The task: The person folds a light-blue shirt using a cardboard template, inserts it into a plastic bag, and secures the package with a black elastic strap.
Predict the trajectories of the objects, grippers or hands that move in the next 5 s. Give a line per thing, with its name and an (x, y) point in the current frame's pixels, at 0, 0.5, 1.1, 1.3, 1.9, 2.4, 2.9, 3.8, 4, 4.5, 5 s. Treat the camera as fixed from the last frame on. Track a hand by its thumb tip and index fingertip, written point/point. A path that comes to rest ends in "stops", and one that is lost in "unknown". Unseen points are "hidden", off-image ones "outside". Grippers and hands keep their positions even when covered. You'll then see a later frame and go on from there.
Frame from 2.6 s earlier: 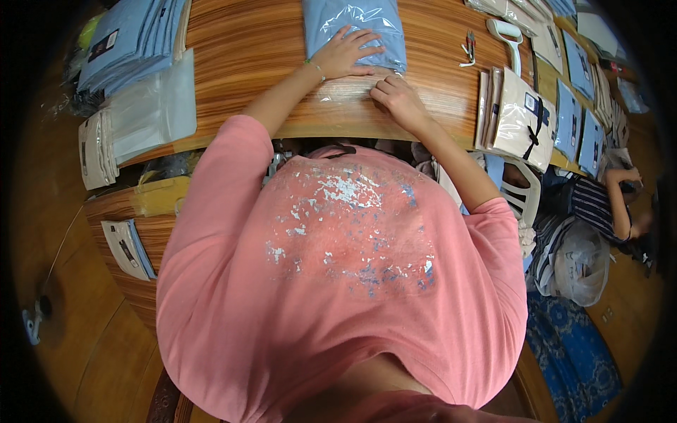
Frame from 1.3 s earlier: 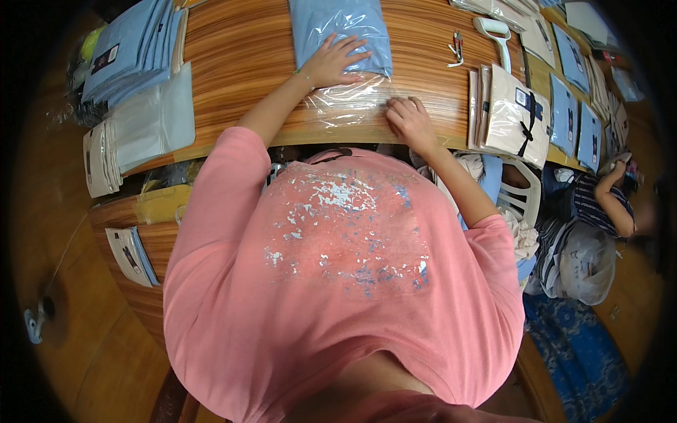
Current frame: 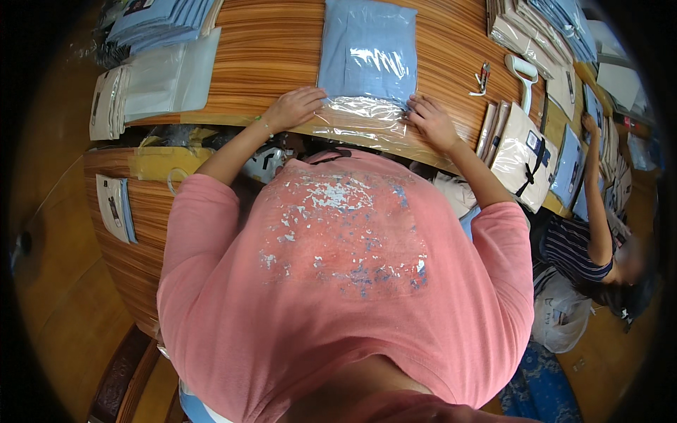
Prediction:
light-blue shirt in clear plastic bag: (368, 53) (367, 49) (372, 45) (372, 43) (379, 42) (376, 41) (377, 41) (401, 43) (383, 40) (383, 40) (377, 49)
left hand: (318, 112)/(321, 103) (319, 71)/(316, 73) (320, 51)/(325, 57) (323, 38)/(327, 40) (337, 38)/(329, 39) (334, 48)/(339, 35) (322, 50)/(315, 28) outside (392, 14)/(391, 5) (396, 16)/(397, 8) (378, 16)/outside
right hand: (416, 122)/(413, 115) (416, 76)/(412, 85) (418, 69)/(413, 72) (415, 68)/(411, 71) (418, 68)/(416, 74) (414, 73)/(417, 60) (414, 79)/(432, 65) (402, 8)/outside (395, 16)/(407, 10) (397, 19)/(408, 12) (400, 24)/(423, 17)

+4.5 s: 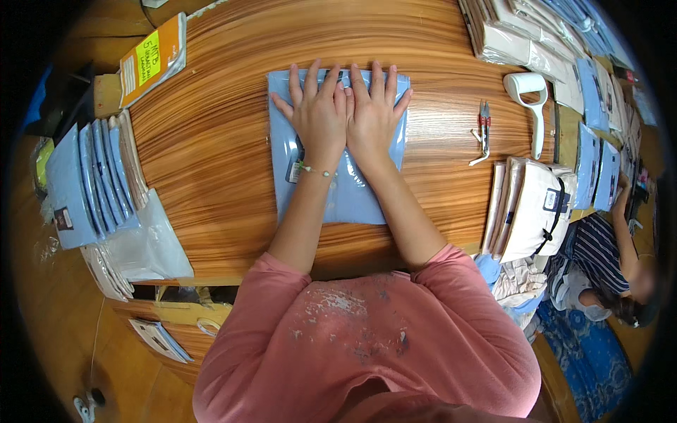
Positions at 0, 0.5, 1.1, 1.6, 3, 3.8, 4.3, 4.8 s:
light-blue shirt in clear plastic bag: (338, 146) (336, 151) (361, 220) (346, 205) stops
black elastic strap: hidden hidden hidden hidden hidden (253, 291) (305, 153) (276, 206)
left hand: (341, 85)/(338, 67) (318, 92)/(306, 63) (269, 171)/(293, 153) (217, 239)/(198, 231) (254, 221)/(257, 219) (276, 302)/(251, 290) (207, 201)/(212, 198) (252, 220)/(252, 228)
right hand: (345, 90)/(356, 68) (351, 92)/(378, 60) (443, 136)/(409, 135) (467, 105)/(482, 88) (464, 130)/(470, 113) (324, 299)/(323, 297) (446, 119)/(438, 120) (422, 157)/(431, 153)

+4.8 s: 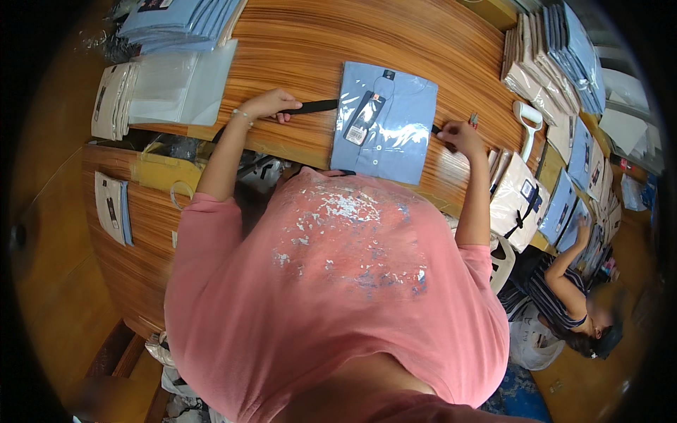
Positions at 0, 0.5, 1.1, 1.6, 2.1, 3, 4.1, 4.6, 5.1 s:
black elastic strap: (323, 106) (320, 102) (306, 109) (300, 110) (299, 110) (324, 101) (359, 104) (358, 104) (351, 105)
small thread snips with white ribbon: (473, 122) (480, 130) (281, 152) (253, 145) (246, 146) (492, 128) stops
left hand: (301, 101)/(293, 111) (257, 107)/(256, 114) (238, 123)/(242, 114) (234, 123)/(228, 117) (233, 127)/(223, 123) (278, 104)/(274, 106) (396, 119)/(393, 108) (394, 120)/(390, 107) (393, 116)/(385, 117)
right hand: (442, 129)/(448, 132) (481, 115)/(487, 117) (268, 133)/(267, 144) (247, 124)/(246, 136) (240, 123)/(243, 136) (450, 123)/(456, 119) (401, 98)/(396, 90) (411, 110)/(410, 109) (397, 119)/(402, 114)

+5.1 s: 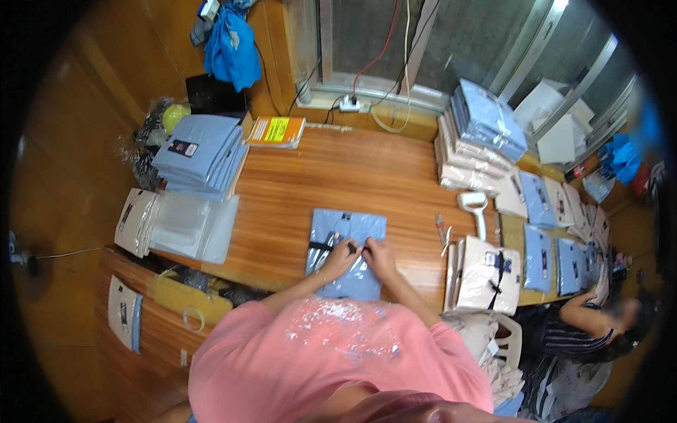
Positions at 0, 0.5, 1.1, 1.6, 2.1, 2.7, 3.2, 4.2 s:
light-blue shirt in clear plastic bag: (346, 252) (346, 252) (346, 252) (346, 252) (346, 252) (346, 252) (346, 252) (441, 228)
black elastic strap: (328, 247) (333, 249) (338, 246) (343, 246) (339, 246) (335, 246) (334, 245) (420, 238)
left hand: (361, 249)/(356, 252) (363, 257)/(359, 256) (376, 252)/(369, 251) (376, 251)/(378, 252) (375, 248)/(377, 251) (374, 252)/(376, 249) (373, 247)/(373, 243) (361, 225)/(372, 204)
right hand: (365, 252)/(368, 246) (369, 250)/(369, 247) (386, 250)/(388, 245) (381, 248)/(378, 244) (380, 249)/(380, 249) (380, 254)/(379, 250) (376, 246)/(372, 244) (464, 237)/(472, 224)

